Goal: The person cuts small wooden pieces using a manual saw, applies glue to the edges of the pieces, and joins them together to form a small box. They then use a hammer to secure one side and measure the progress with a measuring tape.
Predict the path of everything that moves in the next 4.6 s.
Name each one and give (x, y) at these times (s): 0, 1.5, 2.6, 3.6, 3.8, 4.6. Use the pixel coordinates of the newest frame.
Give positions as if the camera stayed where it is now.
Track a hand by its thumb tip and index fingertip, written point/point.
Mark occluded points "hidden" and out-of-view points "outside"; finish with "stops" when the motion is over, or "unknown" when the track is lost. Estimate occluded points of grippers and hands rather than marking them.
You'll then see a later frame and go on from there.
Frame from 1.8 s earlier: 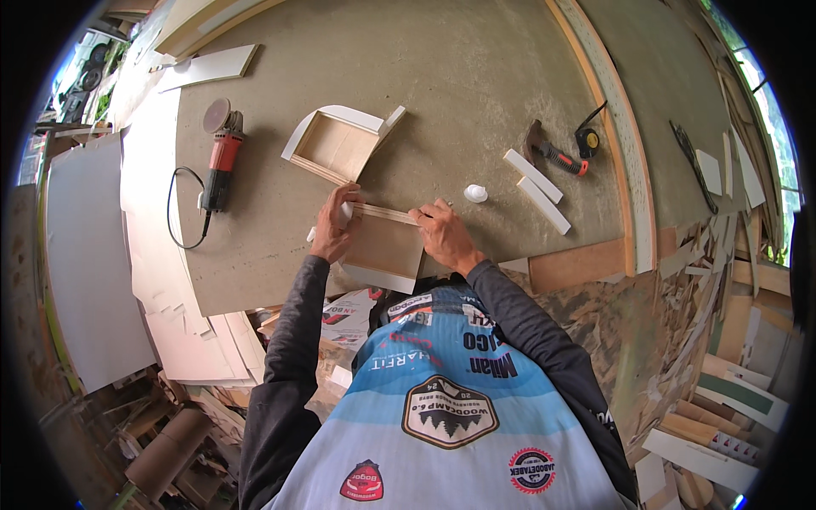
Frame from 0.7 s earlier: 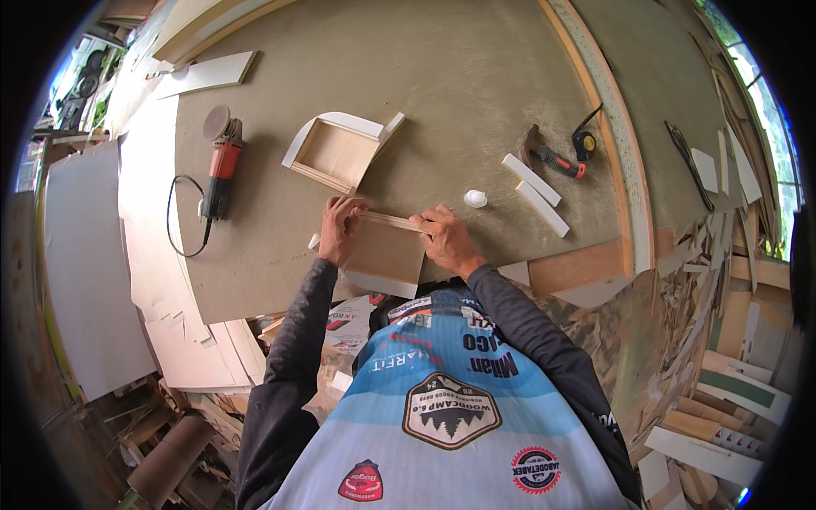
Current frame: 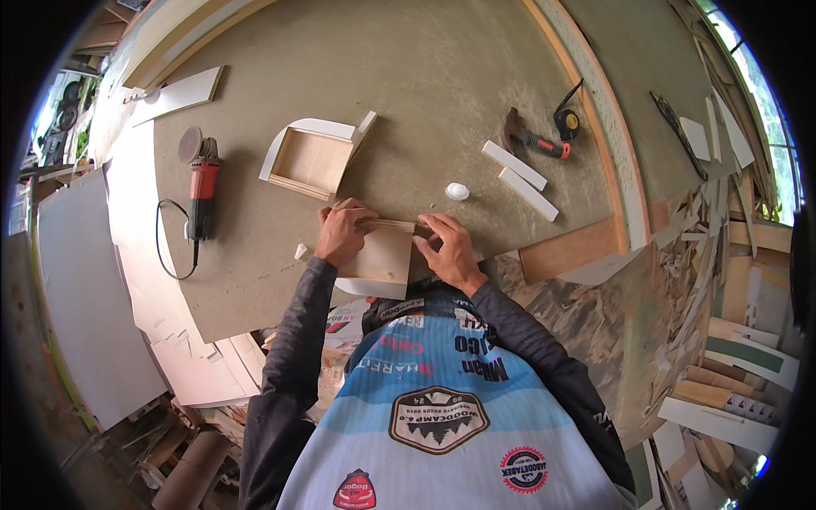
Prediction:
small white glue bottle: (456, 191) (370, 207) (379, 218) (433, 221) (459, 193) (470, 184)
left hand: (373, 227)/(375, 218) (368, 245)/(371, 235) (359, 252)/(365, 237) (362, 247)/(365, 233) (363, 244)/(365, 232) (363, 232)/(364, 221)
right hand: (418, 239)/(421, 221) (388, 208)/(382, 198) (383, 219)/(393, 217) (447, 222)/(444, 214) (466, 204)/(465, 188) (462, 191)/(470, 177)

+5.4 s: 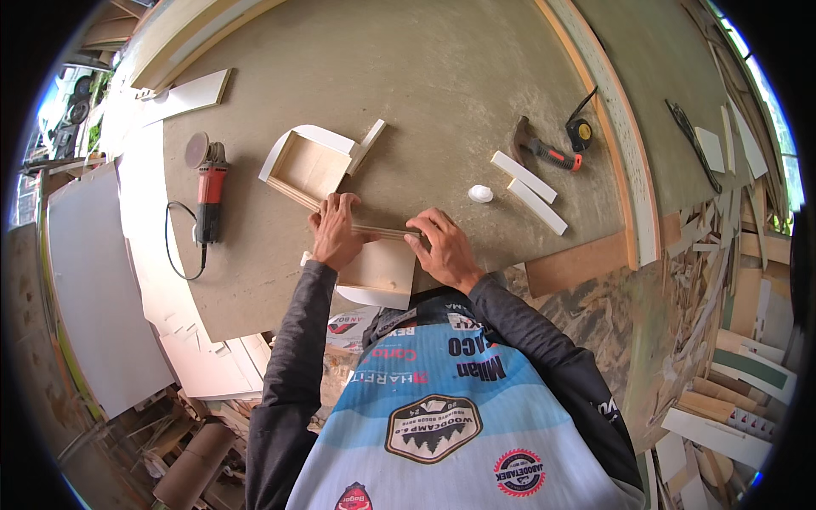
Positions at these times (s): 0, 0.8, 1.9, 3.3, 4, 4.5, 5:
small plywood box with white edges: (375, 268) (376, 267) (370, 263) (347, 232) (340, 234) (345, 239) (361, 254)
left hand: (374, 239)/(357, 202) (376, 234)/(342, 206) (364, 300)/(354, 278) (310, 258)/(292, 233) (317, 262)/(302, 243) (316, 271)/(306, 247) (337, 304)/(328, 279)
right hand: (411, 238)/(414, 227) (400, 231)/(400, 226) (371, 243)/(364, 233) (412, 214)/(408, 198) (398, 218)/(396, 215) (400, 230)/(414, 229) (466, 268)/(475, 274)

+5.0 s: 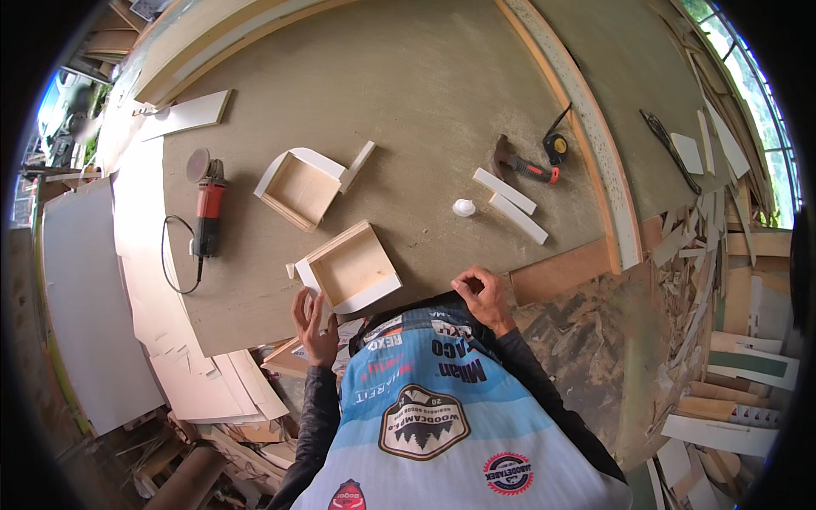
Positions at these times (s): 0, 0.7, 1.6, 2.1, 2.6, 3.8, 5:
black and yellow tape measure: (556, 147) (556, 147) (529, 284) (476, 330) (465, 351) (482, 338) (485, 335)
left hand: (331, 318)/(323, 292) (369, 292)/(333, 278) (504, 284)/(501, 274) (400, 257)/(396, 255) (389, 300)/(368, 225) (404, 303)/(380, 227) (405, 299)/(380, 228)
right hand: (455, 279)/(464, 285) (580, 191)/(578, 172) (531, 285)/(531, 267) (468, 337)/(473, 318) (461, 347)/(461, 343) (475, 333)/(472, 331) (478, 331)/(476, 327)

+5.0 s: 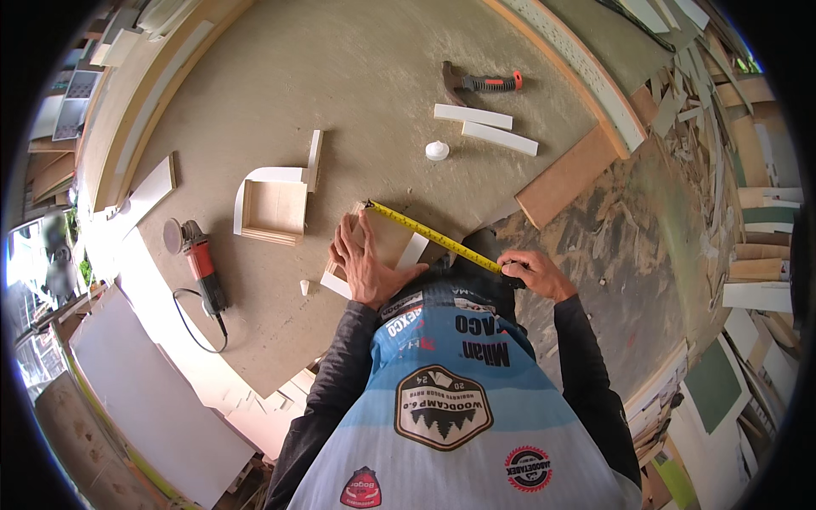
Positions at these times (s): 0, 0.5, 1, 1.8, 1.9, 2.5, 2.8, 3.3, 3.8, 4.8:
small plywood box with white edges: (375, 250) (364, 257) (258, 304) (240, 312) (239, 312) (242, 319) stops
black and yellow tape measure: (513, 272) (509, 264) (441, 233) (419, 226) (419, 226) (419, 226) (419, 226) (419, 226) (419, 226) (570, 140)
long wooden T-shaped saw fence: (576, 57) (576, 57) (576, 57) (576, 57) (576, 57) (576, 57) (576, 57) (576, 57) (627, 19) (521, 3)
left hand: (419, 267)/(362, 210) (419, 278)/(403, 257) (237, 309)/(244, 297) (239, 317)/(200, 316) (237, 319)/(197, 320) (417, 223)/(389, 196) (513, 207)/(502, 178) (583, 149)/(566, 127) (444, 169)/(412, 190) (572, 126)/(553, 135)
right hand: (506, 270)/(502, 266) (509, 256)/(498, 236) (438, 240)/(440, 206) (436, 231)/(439, 188) (441, 226)/(445, 184) (504, 154)/(511, 127) (563, 155)/(572, 136) (638, 128)/(643, 122) (639, 108)/(638, 102) (664, 133)/(650, 115)

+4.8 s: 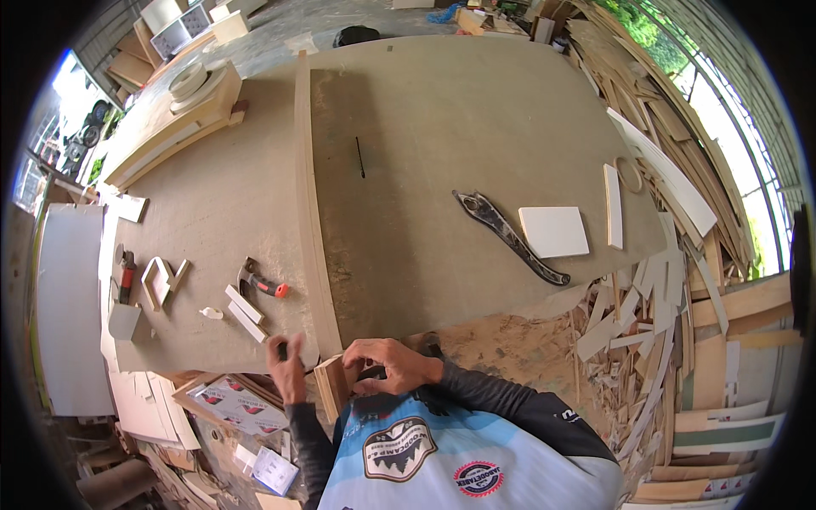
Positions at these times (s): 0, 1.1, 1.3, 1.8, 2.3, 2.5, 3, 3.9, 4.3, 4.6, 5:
black and yellow tape measure: (282, 351) (321, 328) (318, 333) (312, 330) (313, 329) (310, 330) (311, 329) (294, 391) (302, 412) (302, 419) (306, 451)
claw hammer with red and black handle: (260, 282) (265, 267) (270, 245) (382, 329) (364, 326) (357, 314) (348, 320) (356, 244) (347, 250) (337, 249) (350, 234)
long wooden T-shaped saw fence: (311, 223) (319, 200) (312, 215) (316, 231) (317, 229) (313, 231) (316, 227) (304, 247) (303, 255) (298, 262) (298, 271)
left hand: (296, 342)/(284, 341) (343, 325)/(332, 306) (341, 334)/(328, 310) (335, 333)/(329, 312) (337, 331)/(331, 313) (335, 330)/(329, 314) (332, 331)/(328, 315) (318, 396)/(314, 374) (325, 417)/(320, 395) (324, 424)/(320, 402) (328, 457)/(323, 437)
right hand: (360, 388)/(352, 366) (265, 276)/(270, 265) (281, 258)/(291, 250) (383, 321)/(377, 332) (358, 313)/(357, 323) (360, 308)/(360, 317) (349, 310)/(355, 319) (351, 237)/(349, 247) (341, 242)/(341, 250) (331, 243)/(329, 253) (350, 225)/(345, 234)

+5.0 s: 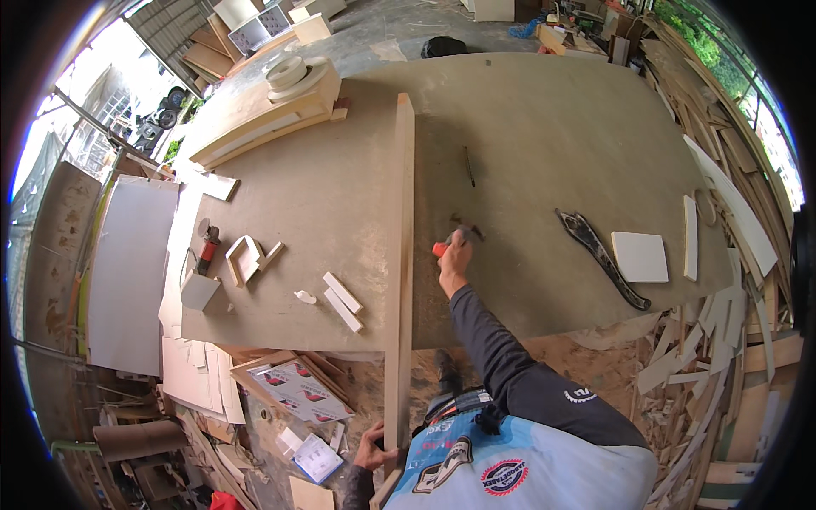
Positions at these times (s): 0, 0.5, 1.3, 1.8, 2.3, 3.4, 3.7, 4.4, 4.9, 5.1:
black and yellow tape measure: (379, 442) (381, 460) (376, 384) (402, 359) (433, 326) (488, 299) (497, 254) (508, 180) (494, 178) (495, 178)
claw hammer with red and black handle: (455, 238) (445, 205) (468, 282) (567, 291) (566, 289) (567, 291) (567, 291) hidden hidden hidden
long wooden T-shaped saw fence: (400, 268) (406, 267) (397, 249) (423, 217) (428, 203) (424, 207) (424, 207) (421, 213) (422, 230) (423, 230)
left hand: (399, 451)/(398, 431) (401, 468)/(399, 449) (400, 392)/(393, 367) (454, 335)/(438, 303) (440, 321)/(431, 302) (485, 291)/(477, 288) (470, 247)/(463, 247) (449, 283)/(407, 250) stops
right hand: (457, 230)/(449, 238) (440, 196)/(435, 208) (469, 278)/(471, 291) (572, 291)/(567, 298) (571, 292)/(575, 289) (479, 309)/(485, 283) (494, 263)/(495, 243) (500, 189)/(496, 179) (488, 188)/(485, 178) (488, 188)/(485, 178)

